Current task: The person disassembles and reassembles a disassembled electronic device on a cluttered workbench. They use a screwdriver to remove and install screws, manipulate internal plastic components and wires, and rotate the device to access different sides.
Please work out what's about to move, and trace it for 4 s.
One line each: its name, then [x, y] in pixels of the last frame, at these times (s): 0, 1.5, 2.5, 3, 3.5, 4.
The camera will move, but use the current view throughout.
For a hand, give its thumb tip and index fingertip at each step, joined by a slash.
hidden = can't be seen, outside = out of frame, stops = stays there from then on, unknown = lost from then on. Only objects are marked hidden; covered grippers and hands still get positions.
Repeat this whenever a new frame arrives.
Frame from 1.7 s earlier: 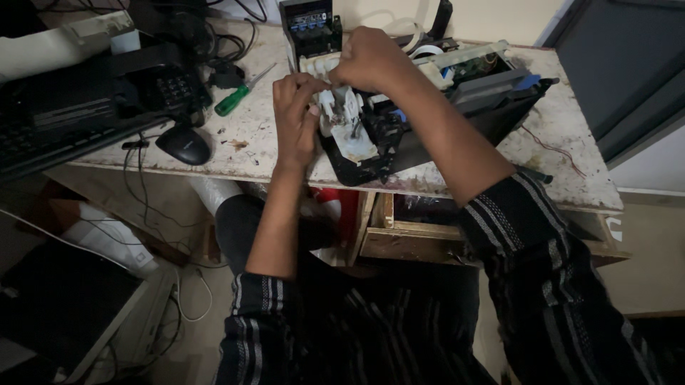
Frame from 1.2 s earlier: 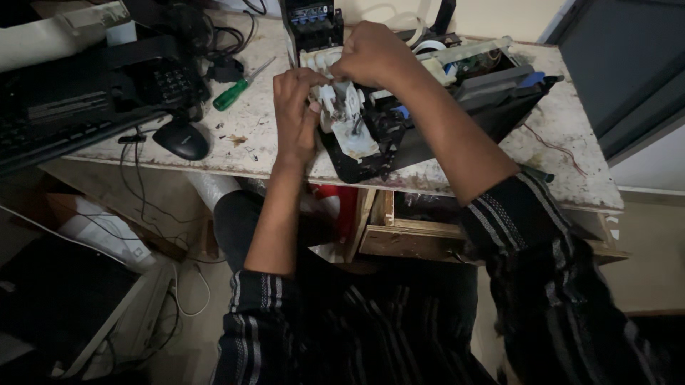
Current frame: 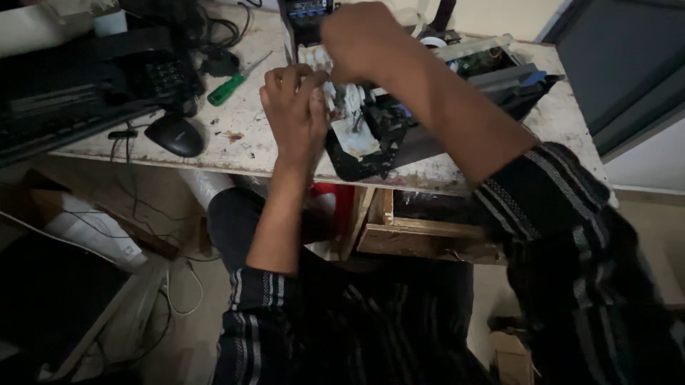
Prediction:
left hand: [320, 92]/[326, 77] [309, 87]/[324, 76] [309, 85]/[323, 76] [320, 79]/[315, 72] [326, 79]/[316, 70] [335, 75]/[330, 76]
right hand: [342, 77]/[349, 57] [345, 77]/[352, 64] [330, 68]/[338, 71] [347, 78]/[361, 72] [341, 72]/[348, 70] [344, 80]/[359, 69]

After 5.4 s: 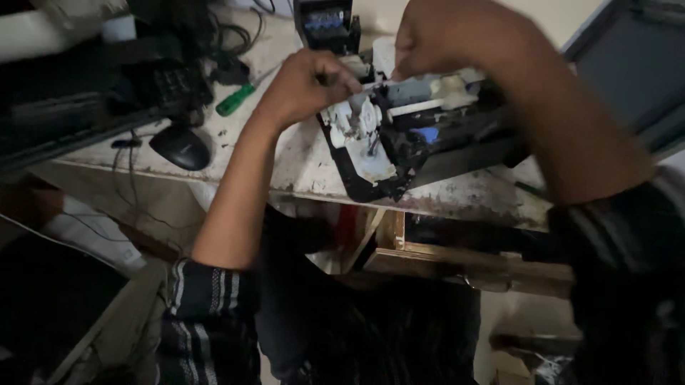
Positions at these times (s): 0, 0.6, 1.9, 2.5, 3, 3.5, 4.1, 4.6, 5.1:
thin red and black wire: [375, 84] [385, 84] [384, 84] [402, 88] [404, 84] [405, 83] hidden hidden hidden
left hand: [348, 95]/[354, 88] [366, 84]/[372, 81] [367, 87]/[386, 80] [372, 84]/[394, 85] [375, 92]/[396, 75] [381, 93]/[392, 78] [392, 87]/[393, 79] [398, 75]/[418, 48] [402, 81]/[409, 65]
right hand: [401, 80]/[409, 69] [404, 86]/[414, 85] [400, 90]/[419, 81] [418, 82]/[424, 83] [420, 88]/[425, 79] [417, 87]/[433, 77] [421, 82]/[443, 72] [422, 84]/[448, 79] [422, 83]/[453, 76]

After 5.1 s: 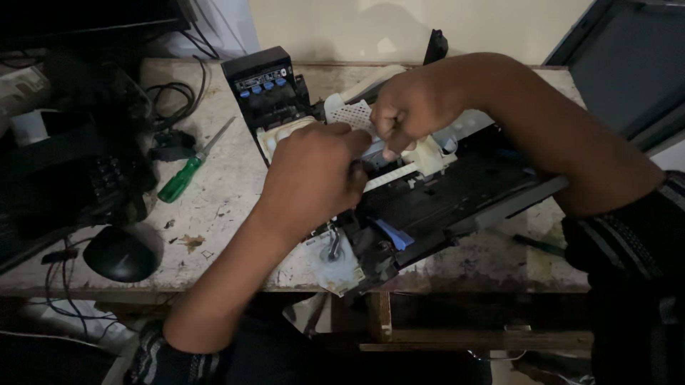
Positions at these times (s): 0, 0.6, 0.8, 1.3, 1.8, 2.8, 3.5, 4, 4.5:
disassembled black printer: [387, 184] [387, 184] [387, 184] [387, 184] [395, 181] [405, 178] stops
thin red and black wire: hidden hidden [414, 119] [425, 113] [430, 110] hidden hidden hidden hidden
left hand: [356, 172]/[362, 153] [356, 175]/[364, 142] [364, 173]/[367, 142] [425, 126]/[411, 115] [412, 108]/[432, 94] [390, 129]/[424, 96] [408, 126]/[408, 116] [406, 136]/[403, 133] [421, 140]/[414, 133]
right hand: [384, 160]/[422, 145] [390, 147]/[407, 135] [429, 113]/[435, 108] [437, 111]/[426, 105] [494, 139]/[460, 99] [465, 96]/[456, 92] [470, 98]/[457, 102] stops

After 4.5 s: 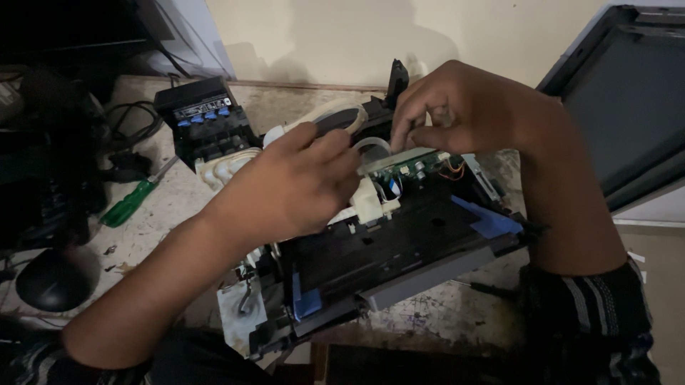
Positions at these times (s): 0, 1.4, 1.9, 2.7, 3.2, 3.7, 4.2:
left hand: [338, 192]/[332, 183] [341, 201]/[374, 177] [342, 204]/[371, 177] [336, 194]/[362, 185] [327, 203]/[329, 192] [330, 210]/[335, 189] [343, 186]/[353, 162]
right hand: [411, 146]/[398, 149] [393, 195]/[388, 167] [394, 196]/[389, 165] [392, 185]/[392, 169] [381, 182]/[395, 175] [399, 177]/[404, 161] [422, 174]/[412, 160]

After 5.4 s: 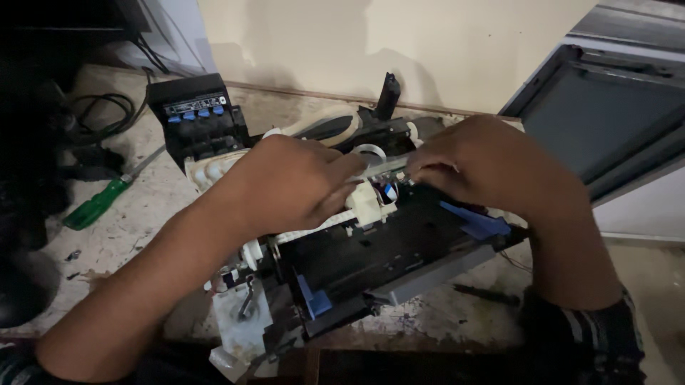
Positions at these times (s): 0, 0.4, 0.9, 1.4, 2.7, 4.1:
thin red and black wire: [385, 199] [396, 189] [392, 191] stops
left hand: [349, 187]/[352, 167] [347, 187]/[344, 170] [348, 188]/[349, 163] [347, 187]/[349, 161] [344, 189]/[337, 169] [346, 190]/[338, 170]
right hand: [421, 180]/[415, 174] [413, 185]/[404, 183] [405, 192]/[403, 179] [412, 189]/[407, 178] [409, 191]/[399, 180] [407, 191]/[400, 184]

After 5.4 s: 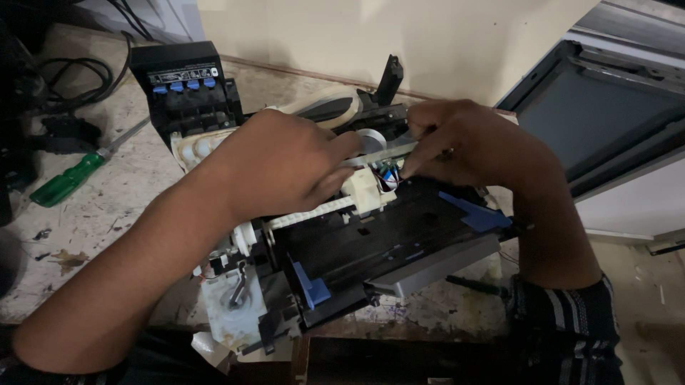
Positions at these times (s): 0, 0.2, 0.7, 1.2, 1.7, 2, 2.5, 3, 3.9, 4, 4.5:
left hand: [348, 173]/[340, 154] [346, 173]/[342, 151] [346, 173]/[338, 155] [345, 174]/[347, 149] [342, 177]/[342, 151] [343, 175]/[341, 151] [345, 173]/[343, 152] [386, 181]/[402, 182] [381, 202]/[409, 196] [377, 206]/[411, 198] [396, 184]/[422, 191]
right hand: [411, 177]/[402, 172] [416, 174]/[403, 175] [414, 172]/[397, 175] [424, 170]/[401, 174] [412, 177]/[401, 174] [409, 177]/[400, 172] [408, 170]/[404, 158] [430, 160]/[431, 142] [419, 154]/[408, 107] [420, 155]/[411, 105] [418, 153]/[414, 122]

